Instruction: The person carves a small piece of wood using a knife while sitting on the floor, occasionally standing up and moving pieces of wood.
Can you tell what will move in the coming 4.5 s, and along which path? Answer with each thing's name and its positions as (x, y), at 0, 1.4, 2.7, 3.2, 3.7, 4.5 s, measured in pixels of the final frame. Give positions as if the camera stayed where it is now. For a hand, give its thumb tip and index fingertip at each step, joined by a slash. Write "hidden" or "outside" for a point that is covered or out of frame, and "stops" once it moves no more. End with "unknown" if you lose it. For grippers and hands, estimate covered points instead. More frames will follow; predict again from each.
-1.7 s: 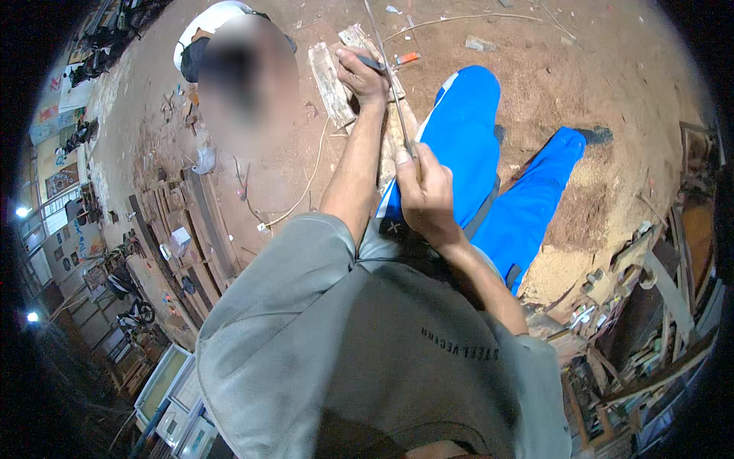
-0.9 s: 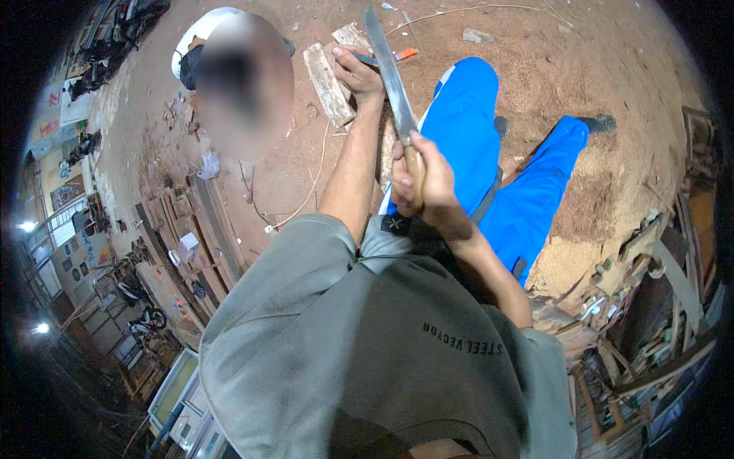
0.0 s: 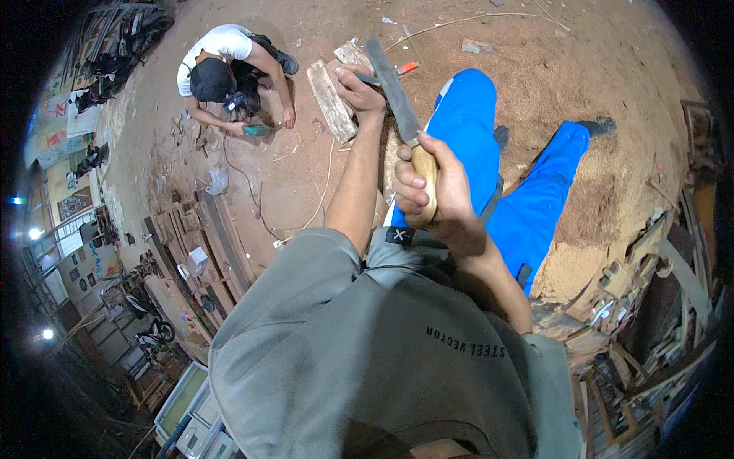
long knife with wooden handle: (405, 117) (394, 110) (420, 108) (400, 117) stops
right hand: (424, 132)/(405, 151) (395, 167)/(402, 163) (419, 150)/(413, 169) (403, 145)/(397, 165) (400, 170)/(409, 164) (399, 165)/(405, 173)

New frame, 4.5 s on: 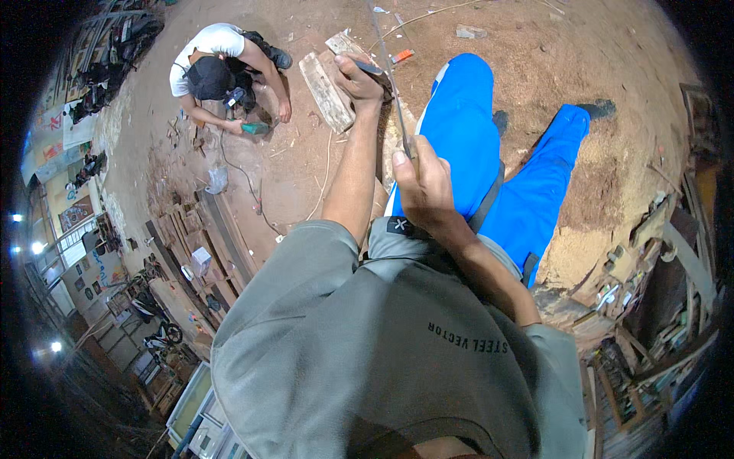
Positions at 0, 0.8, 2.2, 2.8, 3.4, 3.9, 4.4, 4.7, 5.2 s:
small dark brown wood piece: (369, 69) (369, 67) (366, 67) (372, 76) (372, 72) (361, 73) (354, 78) (359, 68) (363, 61)
left hand: (337, 57)/(366, 62) (338, 55)/(367, 60) (340, 55)/(365, 64) (338, 60)/(364, 66) (342, 58)/(371, 66) (325, 61)/(359, 65) (319, 56)/(340, 70) (323, 43)/(333, 39) (332, 38)/(343, 57)
right hand: (397, 153)/(403, 161) (398, 148)/(402, 154) (391, 154)/(399, 162) (404, 177)/(403, 163) (400, 164)/(404, 170) (408, 154)/(411, 158) (409, 163)/(409, 170) (411, 154)/(404, 145) (407, 151)/(408, 163)

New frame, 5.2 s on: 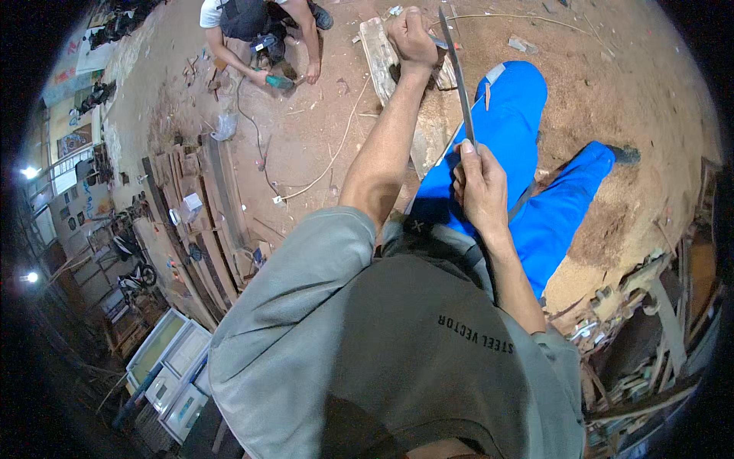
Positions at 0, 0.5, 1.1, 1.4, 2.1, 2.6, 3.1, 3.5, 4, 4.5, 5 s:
long knife with wooden handle: (464, 103) (469, 100) (458, 98) (463, 94) (468, 96) (492, 100) (472, 97) (469, 91) (480, 86) (464, 89) (468, 90)
right hand: (466, 148)/(461, 159) (466, 152)/(464, 157) (464, 147)/(464, 156) (464, 140)/(460, 157) (475, 136)/(474, 148) (474, 149)/(474, 157) (478, 131)/(466, 156) (473, 135)/(470, 158) (482, 135)/(474, 156) (463, 142)/(463, 160) (471, 134)/(468, 160)

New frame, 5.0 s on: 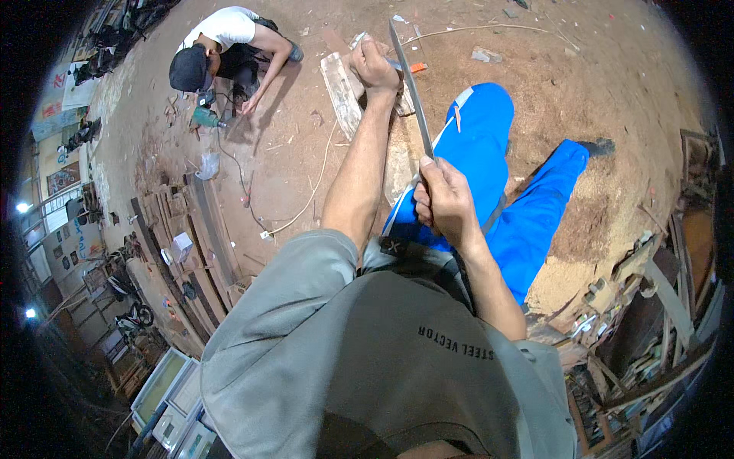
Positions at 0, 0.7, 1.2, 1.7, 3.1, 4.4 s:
long knife with wooden handle: (420, 117) (417, 127) (419, 117) (423, 127) (521, 22) (408, 114)
small dark brown wood piece: (395, 65) (398, 66) (395, 67) (394, 78) (391, 79) (385, 83)
left hand: (368, 38)/(378, 57) (366, 39)/(378, 58) (362, 40)/(380, 57) (383, 66)/(384, 70) (379, 90)/(379, 76) (275, 100)/(262, 95)
right hand: (426, 158)/(427, 183) (422, 168)/(420, 184) (420, 165)/(424, 181) (435, 174)/(423, 190) (488, 105)/(457, 128) (421, 151)/(424, 172)

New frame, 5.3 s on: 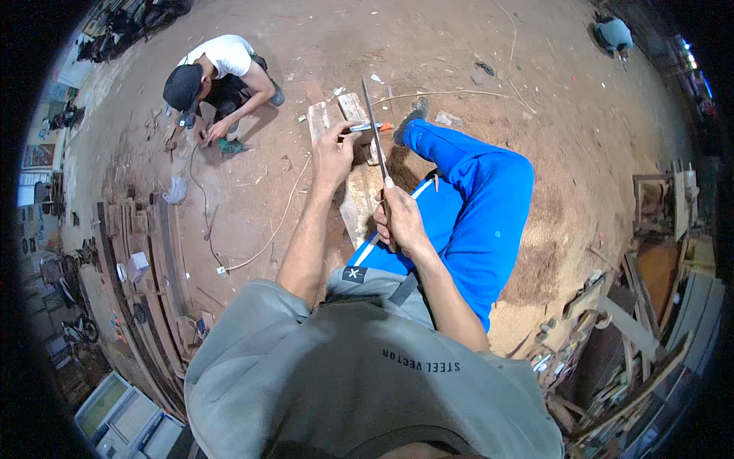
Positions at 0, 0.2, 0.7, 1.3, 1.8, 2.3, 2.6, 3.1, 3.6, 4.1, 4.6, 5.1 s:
long knife with wooden handle: (380, 155) (375, 149) (387, 144) (423, 107) (399, 120) (359, 157) (381, 160) (492, 161) (504, 196) (484, 196) (426, 192) (395, 149)
small dark brown wood piece: (365, 127) (360, 127) (366, 100) (387, 58) (373, 93) (430, 182) (430, 182) (438, 203) (437, 204) (413, 172) (353, 142) (356, 146)
left hand: (357, 135)/(360, 126) (355, 136)/(349, 124) (310, 153)/(304, 148) (314, 158)/(310, 153) (315, 159)/(311, 163) (306, 159)/(302, 166) (317, 165)/(309, 163) (440, 191)/(431, 168) (434, 231)/(442, 187) (399, 160)/(408, 163) (344, 136)/(340, 133) (343, 145)/(335, 143)
right hand: (391, 185)/(380, 208) (390, 181)/(385, 198) (393, 183)/(390, 192) (406, 184)/(394, 195) (412, 164)/(398, 193) (373, 190)/(373, 213) (387, 188)/(385, 212) (478, 201)/(471, 214) (489, 229)/(482, 238) (469, 232)/(466, 242) (425, 240)/(425, 241) (391, 198)/(387, 185)

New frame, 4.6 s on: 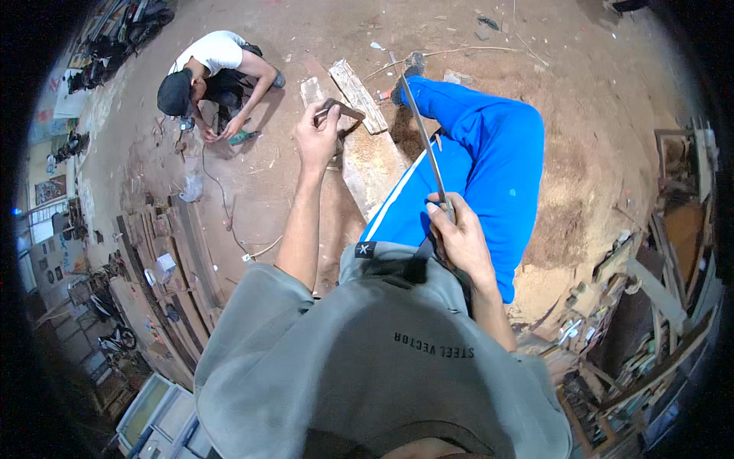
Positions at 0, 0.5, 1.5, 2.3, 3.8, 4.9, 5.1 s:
long knife with wooden handle: (430, 155) (387, 112) (374, 134) (381, 135) (385, 119) (374, 109) (373, 128)
right hand: (434, 207)/(435, 208) (388, 165)/(385, 152) (379, 167)/(385, 172) (386, 157)/(383, 172) (390, 147)/(387, 156) (384, 161)/(384, 171) (379, 166)/(386, 177)

